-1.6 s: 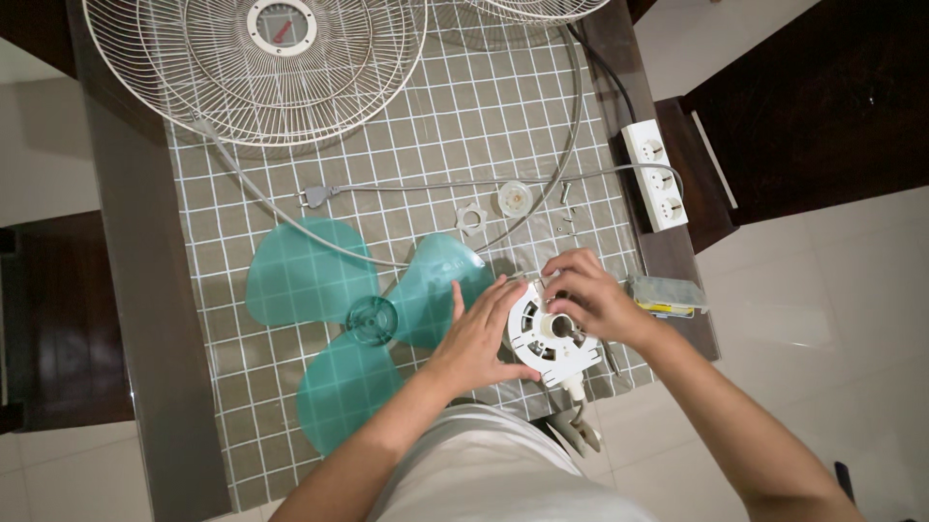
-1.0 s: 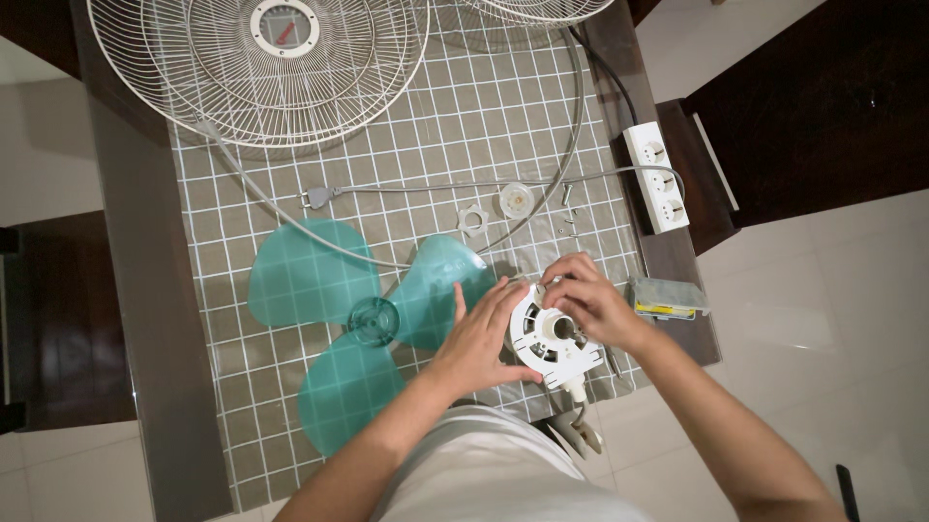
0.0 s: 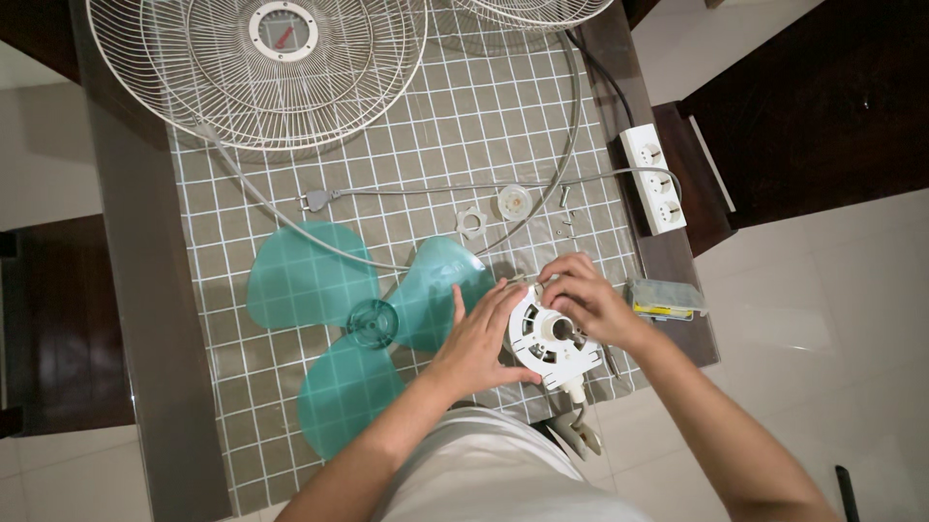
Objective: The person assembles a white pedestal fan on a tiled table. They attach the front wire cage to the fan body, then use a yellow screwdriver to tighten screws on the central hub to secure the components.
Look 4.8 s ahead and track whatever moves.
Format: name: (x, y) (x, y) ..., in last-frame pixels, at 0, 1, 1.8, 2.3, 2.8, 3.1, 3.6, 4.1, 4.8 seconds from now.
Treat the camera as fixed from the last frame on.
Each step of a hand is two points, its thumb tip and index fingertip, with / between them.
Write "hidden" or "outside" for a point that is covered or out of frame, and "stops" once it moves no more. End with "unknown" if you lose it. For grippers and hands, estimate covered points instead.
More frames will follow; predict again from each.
left hand: (538, 385)/(520, 288) (536, 384)/(520, 288) (536, 384)/(521, 287) (535, 383)/(519, 287) (535, 384)/(519, 286) (535, 383)/(520, 286) (536, 382)/(519, 285) (536, 383)/(520, 284) (544, 283)/(536, 281)
right hand: (552, 310)/(549, 305) (554, 317)/(551, 308) (565, 320)/(546, 301) (555, 316)/(551, 295) (551, 310)/(560, 299) (543, 302)/(562, 304) (543, 298)/(561, 303) (578, 256)/(590, 254) (597, 313)/(595, 299)

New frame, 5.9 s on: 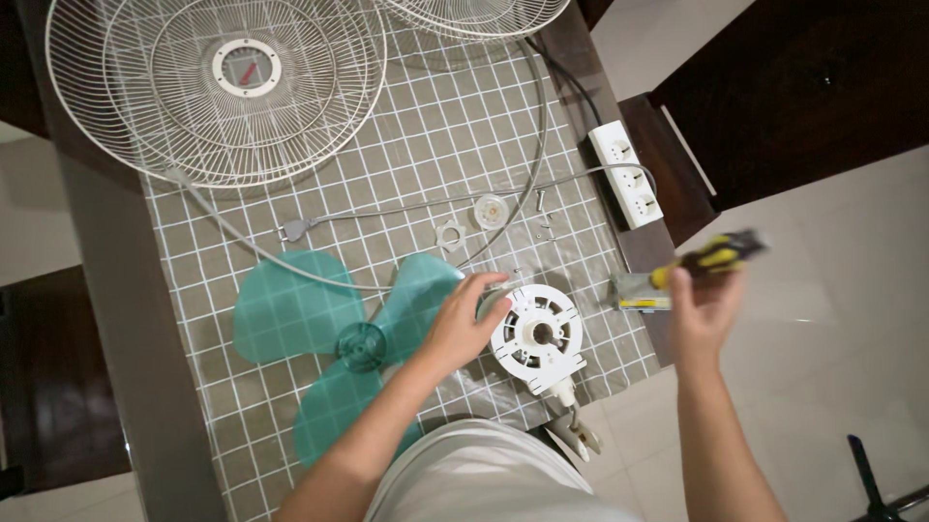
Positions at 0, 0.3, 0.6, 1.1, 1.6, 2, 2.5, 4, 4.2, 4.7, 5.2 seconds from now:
yellow and black screwdriver: (679, 268) (665, 281) (619, 309) (589, 319) (580, 354) (626, 305) (667, 286) (509, 260) (527, 275) (522, 290) (533, 282)
screwdriver bit case with clear lid: (639, 293) (639, 293) (639, 293) (639, 293) (639, 293) (639, 293) (639, 293) (631, 269) (634, 272) (594, 269) (586, 270)
left hand: (508, 302)/(502, 278) (507, 304)/(504, 284) (506, 305)/(504, 287) (507, 305)/(505, 290) (506, 306)/(503, 289) (521, 309)/(511, 273) (545, 276)/(559, 279) (466, 274)/(476, 268) (482, 294)/(484, 284) (491, 306)/(480, 307) (489, 305)/(482, 306)
right hand: (673, 273)/(703, 251) (671, 281)/(714, 255) (625, 311)/(691, 286) (607, 320)/(669, 307) (589, 358)/(646, 363) (639, 312)/(662, 305) (600, 312)/(578, 300) (630, 279)/(635, 280) (634, 287)/(635, 286) (594, 280)/(596, 278) (581, 279)/(583, 273)

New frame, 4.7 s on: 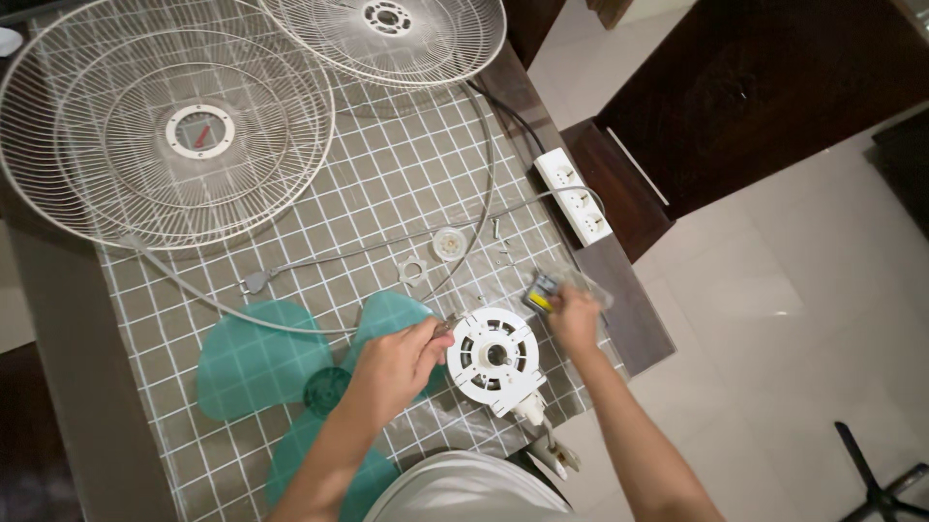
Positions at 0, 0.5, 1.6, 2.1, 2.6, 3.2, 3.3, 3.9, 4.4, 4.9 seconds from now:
yellow and black screwdriver: (443, 326) (443, 325) (352, 337) (303, 360) (309, 381) (321, 385) (329, 384) (331, 385) (327, 394) (324, 395)
screwdriver bit case with clear lid: (555, 291) (544, 294) hidden (529, 300) stops
left hand: (446, 340)/(437, 343) (444, 339)/(438, 342) (452, 300)/(442, 298) (411, 306)/(403, 301) (414, 314)/(407, 306) (424, 322)/(419, 315) (433, 327)/(426, 320) (437, 333)/(433, 319) (438, 337)/(431, 328) (436, 341)/(431, 332)
right hand: (556, 301)/(558, 299) (543, 303)/(544, 296) (483, 283)/(481, 292) (522, 238)/(525, 259) (560, 315)/(564, 313) (554, 300)/(547, 287) (548, 296)/(540, 281) (466, 313)/(459, 299) (458, 313)/(440, 297) (455, 319)/(434, 300)

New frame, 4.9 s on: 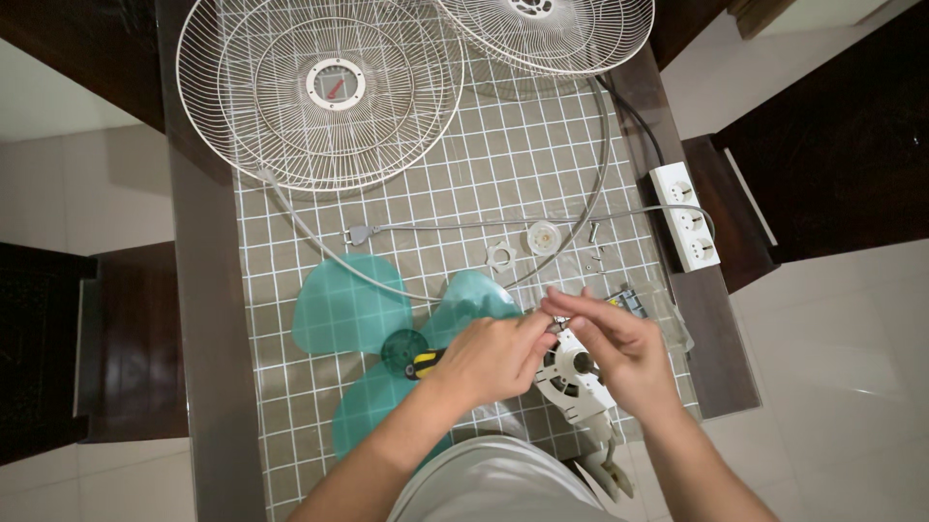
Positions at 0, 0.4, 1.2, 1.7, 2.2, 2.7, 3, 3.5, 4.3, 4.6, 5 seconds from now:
yellow and black screwdriver: (430, 361) (559, 339) (683, 355) (659, 376) (655, 378) (637, 359) (622, 306) (592, 263) (605, 243) (643, 275) (737, 382)
left hand: (550, 340)/(544, 328) (557, 348)/(558, 351) (558, 322)/(559, 286) (555, 341)/(555, 318) (556, 341)/(556, 320) (557, 344)/(557, 317) (557, 342)/(556, 314) (555, 342)/(553, 313) (554, 341)/(555, 325) stops
right hand: (575, 323)/(556, 297) (575, 331)/(553, 301) (682, 370)/(681, 359) (667, 398)/(661, 355) (666, 401)/(662, 360) (655, 380)/(654, 350) (643, 313)/(657, 312) (600, 256)/(608, 243) (606, 228)/(610, 225) (659, 264)/(656, 265) (736, 390)/(747, 378)

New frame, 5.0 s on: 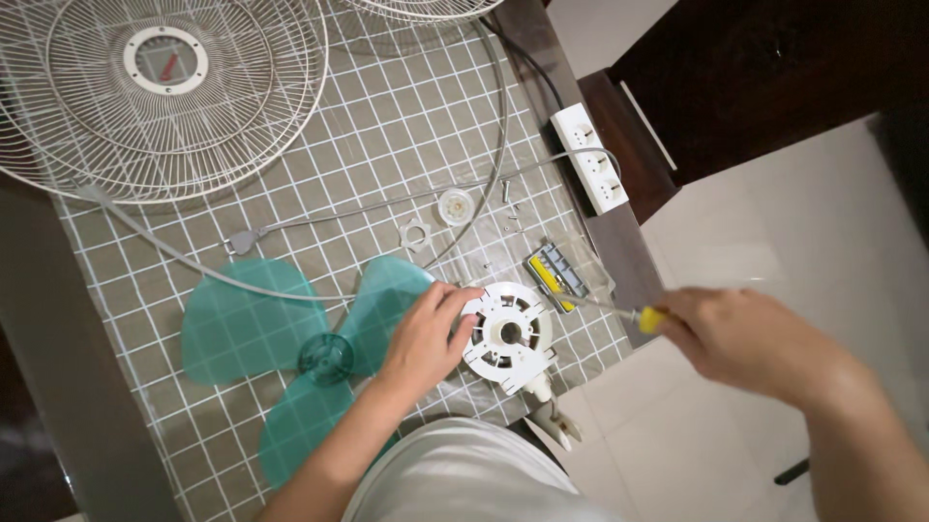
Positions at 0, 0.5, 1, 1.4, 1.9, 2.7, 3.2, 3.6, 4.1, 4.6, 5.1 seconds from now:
yellow and black screwdriver: (647, 318) (630, 334) (632, 338) (632, 336) (634, 322) (636, 283) (648, 310) (652, 336) (652, 339) (649, 340) (642, 326)
white fan motor housing: (507, 332) (506, 333) (507, 334) (509, 335) (509, 334) (509, 341) (513, 339) (514, 339) (512, 344) stops
left hand: (474, 318)/(478, 294) (474, 317)/(479, 293) (475, 319)/(480, 295) (476, 320)/(482, 294) (477, 323)/(484, 295) (497, 392)/(482, 301) (524, 363)/(530, 339) (525, 368)/(528, 330) (514, 365)/(517, 332) (514, 365)/(518, 333) (522, 369)/(526, 337)
right hand: (648, 326)/(656, 312) (640, 343)/(646, 334) (641, 345)/(648, 343) (645, 340)/(652, 342) (650, 324)/(653, 333) (630, 269)/(653, 286) (645, 318)/(650, 314) (646, 346)/(650, 337) (645, 348)/(657, 344) (642, 350)/(654, 345) (642, 330)/(657, 338)

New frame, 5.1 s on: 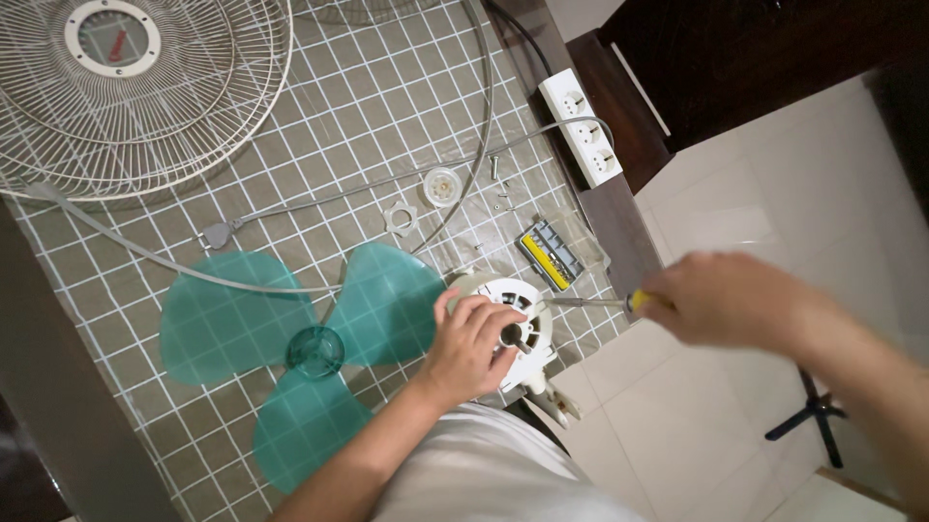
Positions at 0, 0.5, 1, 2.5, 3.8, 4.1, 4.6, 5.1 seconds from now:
yellow and black screwdriver: (637, 302) (639, 266) (642, 287) (618, 419) (594, 339) (593, 347) (586, 401) (593, 436)
right hand: (637, 306)/(652, 313) (643, 268)/(639, 262) (650, 292)/(644, 290) (616, 443)/(620, 414) (599, 341)/(631, 348) (601, 347)/(633, 354) (617, 426)/(623, 418) (618, 471)/(612, 407)

